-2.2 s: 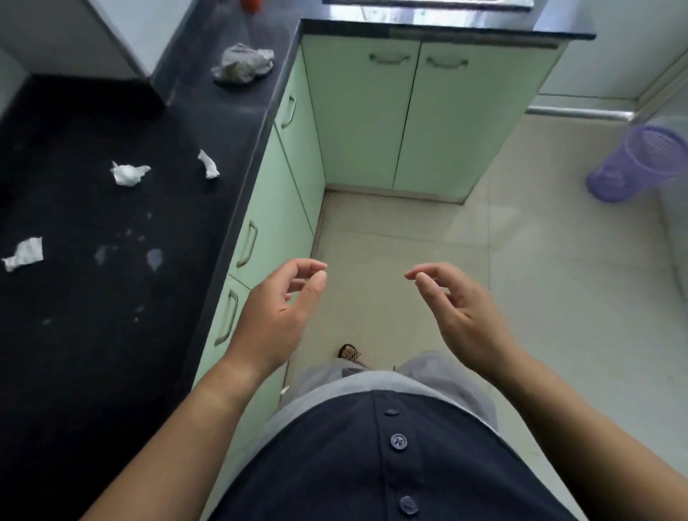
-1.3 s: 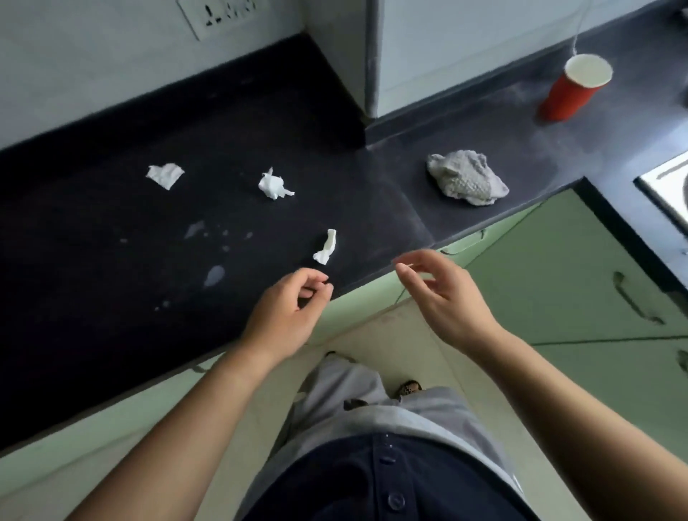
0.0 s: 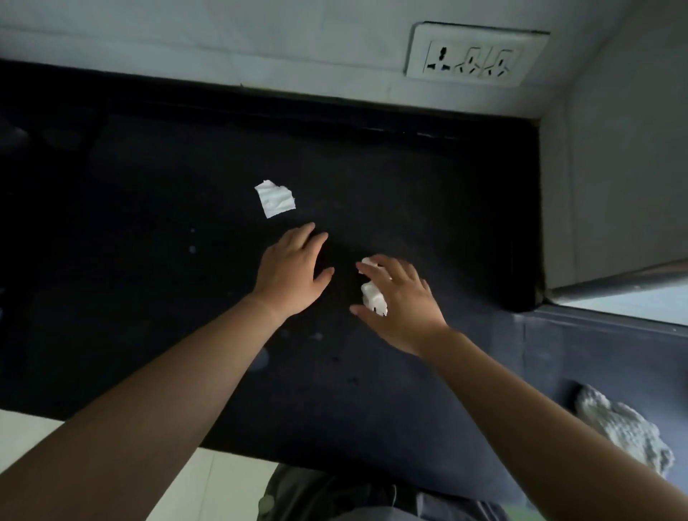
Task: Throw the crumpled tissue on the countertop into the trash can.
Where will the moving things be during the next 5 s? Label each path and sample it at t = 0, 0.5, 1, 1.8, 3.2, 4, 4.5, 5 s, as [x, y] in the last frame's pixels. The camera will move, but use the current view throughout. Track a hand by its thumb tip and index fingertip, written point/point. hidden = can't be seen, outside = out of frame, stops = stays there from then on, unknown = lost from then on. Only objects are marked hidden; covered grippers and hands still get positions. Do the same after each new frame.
crumpled white tissue: [374, 298] [367, 236] hidden hidden hidden hidden hidden hidden
wrinkled white tissue piece: [275, 199] [275, 199] [272, 200] [334, 219] outside hidden hidden hidden
left hand: [331, 266]/[323, 229] [316, 244]/[310, 218] [252, 206]/[236, 174] [267, 210]/[259, 178] outside unknown
right hand: [354, 304]/[359, 261] [357, 234]/[355, 223] [263, 201]/[263, 167] [324, 210]/[319, 211] outside unknown

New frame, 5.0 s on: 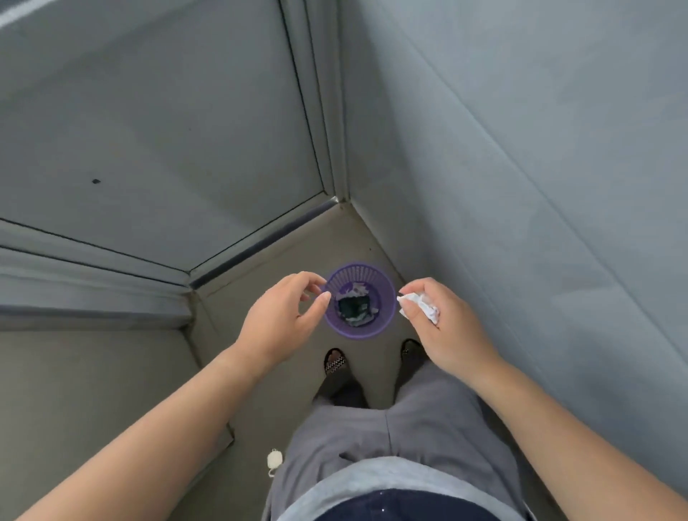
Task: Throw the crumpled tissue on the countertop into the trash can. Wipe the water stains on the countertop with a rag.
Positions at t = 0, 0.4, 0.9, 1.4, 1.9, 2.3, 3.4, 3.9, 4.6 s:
wrinkled white tissue piece: [419, 306] [382, 286] [352, 293] [345, 299] [345, 299] hidden hidden hidden hidden
left hand: [327, 292]/[326, 283] [318, 285]/[314, 284] [324, 301]/[316, 290] [323, 302]/[315, 291] [298, 325]/[299, 322] [266, 417]/[277, 404] outside outside outside
right hand: [403, 298]/[400, 294] [372, 285]/[369, 279] [347, 293]/[347, 287] [350, 304]/[355, 293] [340, 310]/[339, 302] [335, 383]/[329, 384] outside outside outside

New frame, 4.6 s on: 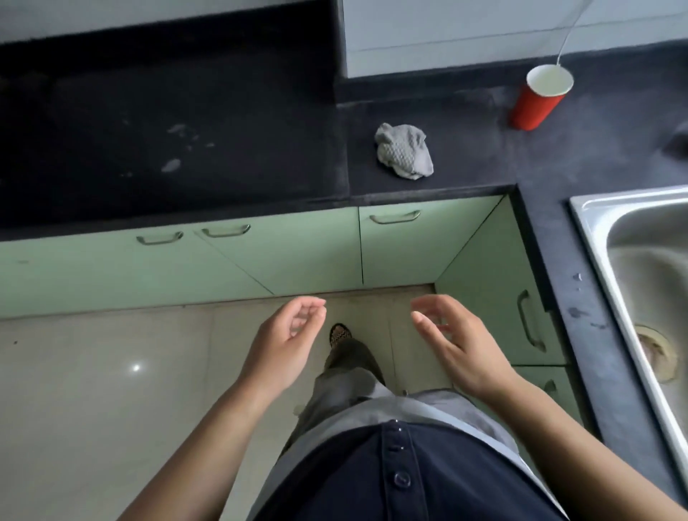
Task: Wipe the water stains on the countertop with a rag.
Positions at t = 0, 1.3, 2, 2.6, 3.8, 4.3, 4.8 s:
gray rag: [404, 150] [387, 150] [278, 155] [232, 160] [192, 121] [178, 123] [167, 120]
left hand: [322, 309]/[329, 307] [339, 164]/[325, 151] [245, 171]/[237, 164] [137, 178]/[131, 166] [124, 182]/[107, 169] [85, 149]/[82, 137] [79, 138]/[88, 125]
right hand: [417, 316]/[409, 307] [378, 152]/[382, 134] [259, 150]/[262, 136] [200, 160]/[217, 147] [166, 118]/[183, 111] [147, 117]/[164, 108] [131, 111]/[149, 102]

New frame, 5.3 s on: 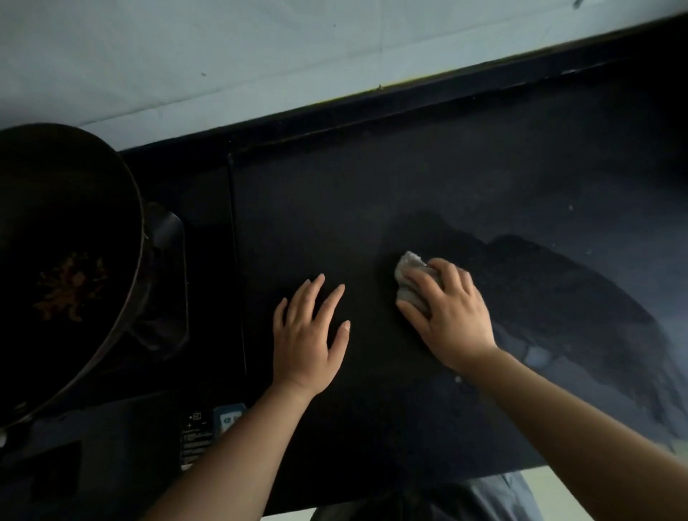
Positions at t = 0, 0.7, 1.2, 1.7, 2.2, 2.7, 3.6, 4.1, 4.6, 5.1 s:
gray rag: [413, 279] [482, 344] [471, 365] [484, 362] [548, 347] [582, 254] [565, 194] [522, 209] [499, 229] [466, 277]
left hand: [344, 321]/[338, 288] [375, 366]/[369, 329] [384, 387]/[380, 346] [386, 387]/[380, 346] [458, 362]/[444, 322] [506, 236]/[485, 203] [508, 232]/[487, 200] [460, 276]/[441, 244] [367, 329]/[345, 293] [360, 345]/[346, 305]
right hand: [402, 300]/[410, 271] [467, 366]/[476, 334] [459, 392]/[467, 356] [465, 387]/[477, 353] [533, 371]/[539, 337] [576, 275]/[574, 246] [558, 215]/[558, 189] [513, 227]/[514, 201] [480, 239]/[498, 218] [448, 293]/[464, 266]

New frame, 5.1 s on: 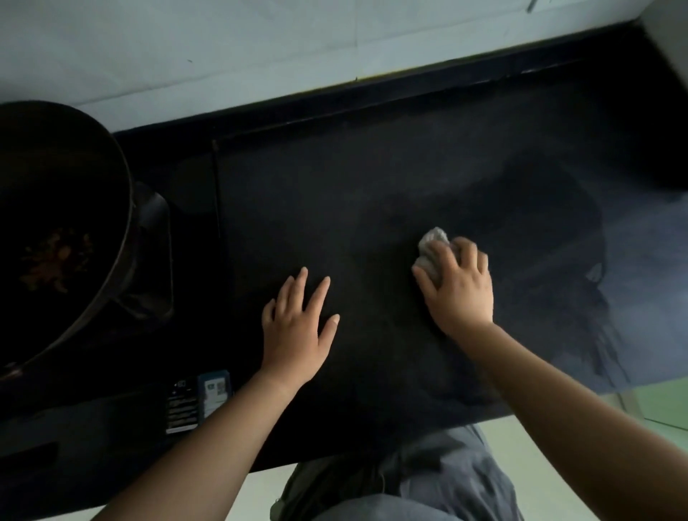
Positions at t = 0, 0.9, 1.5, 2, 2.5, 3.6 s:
gray rag: [432, 252] [451, 307] [449, 336] [556, 381] outside outside
left hand: [335, 316]/[324, 281] [359, 389]/[354, 348] [375, 395]/[369, 352] [442, 423]/[420, 365] outside outside
right hand: [416, 267]/[431, 243] [427, 320]/[446, 297] [428, 361]/[441, 325] [538, 389]/[548, 359] outside outside

